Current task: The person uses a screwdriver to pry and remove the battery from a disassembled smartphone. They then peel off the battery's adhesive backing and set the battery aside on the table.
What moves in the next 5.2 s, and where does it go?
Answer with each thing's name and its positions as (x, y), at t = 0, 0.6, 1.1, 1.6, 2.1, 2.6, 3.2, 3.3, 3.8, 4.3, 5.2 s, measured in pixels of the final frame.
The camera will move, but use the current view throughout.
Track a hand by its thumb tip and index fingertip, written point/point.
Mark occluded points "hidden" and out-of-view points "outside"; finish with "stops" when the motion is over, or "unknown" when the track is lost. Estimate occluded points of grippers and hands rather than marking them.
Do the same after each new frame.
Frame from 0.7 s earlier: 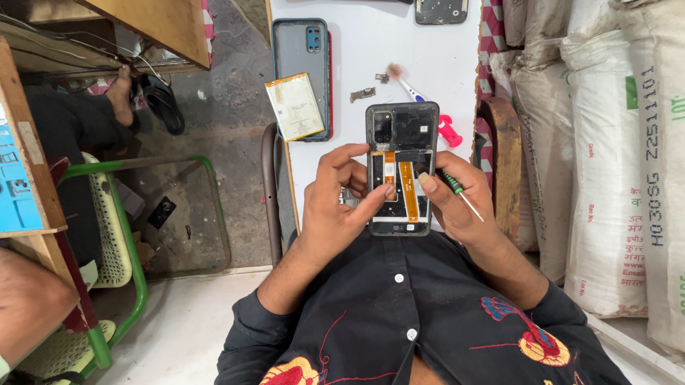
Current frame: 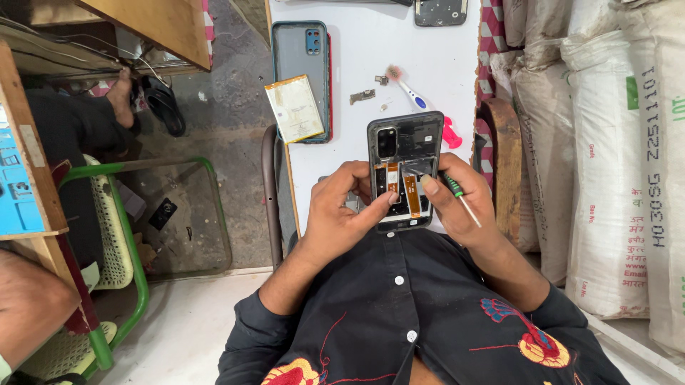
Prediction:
disassembled black smartphone with orange flex cables: (404, 173) (388, 163) (411, 177) (415, 179) (413, 180) (384, 157) (352, 125) (348, 124) (349, 126) stops
green-handled screwdriver: (454, 187) (492, 166) (484, 157) (490, 150) (492, 149) (443, 169) (476, 187) (476, 186) (440, 189) (412, 194) (404, 190)
left hand: (392, 195)/(378, 175) (380, 184)/(372, 161) (397, 197)/(394, 166) (401, 197)/(399, 169) (398, 197)/(396, 170) (373, 172)/(369, 146) (345, 149)/(334, 118) (343, 148)/(330, 118) (344, 150)/(331, 118) (348, 150)/(334, 117) (351, 150)/(336, 119)
right hand: (427, 184)/(416, 171) (429, 175)/(454, 149) (426, 160)/(438, 157) (432, 152)/(448, 149) (435, 155)/(447, 151) (411, 178)/(400, 166) (456, 185)/(464, 134) (454, 184)/(458, 134) (416, 202)/(420, 162) (417, 203)/(407, 192) (423, 205)/(407, 192)

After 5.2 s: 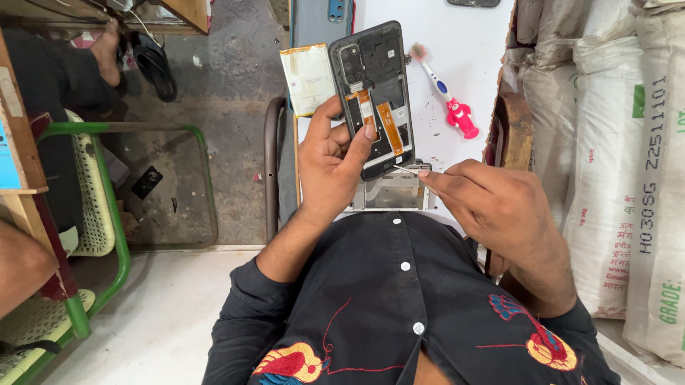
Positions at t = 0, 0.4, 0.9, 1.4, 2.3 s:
disassembled black smartphone with orange flex cables: (374, 103) (373, 101) (372, 99) (373, 96) (355, 112)
green-handled screwdriver: (420, 175) (414, 184) (410, 185) (409, 182) (431, 152)
left hand: (368, 129)/(354, 94) (368, 127)/(355, 94) (368, 127)/(359, 97) (376, 129)/(371, 103) (369, 128)/(364, 112)
right hand: (437, 193)/(423, 178) (435, 203)/(417, 187) (426, 203)/(415, 188) (425, 201)/(414, 184) (444, 173)/(439, 154)

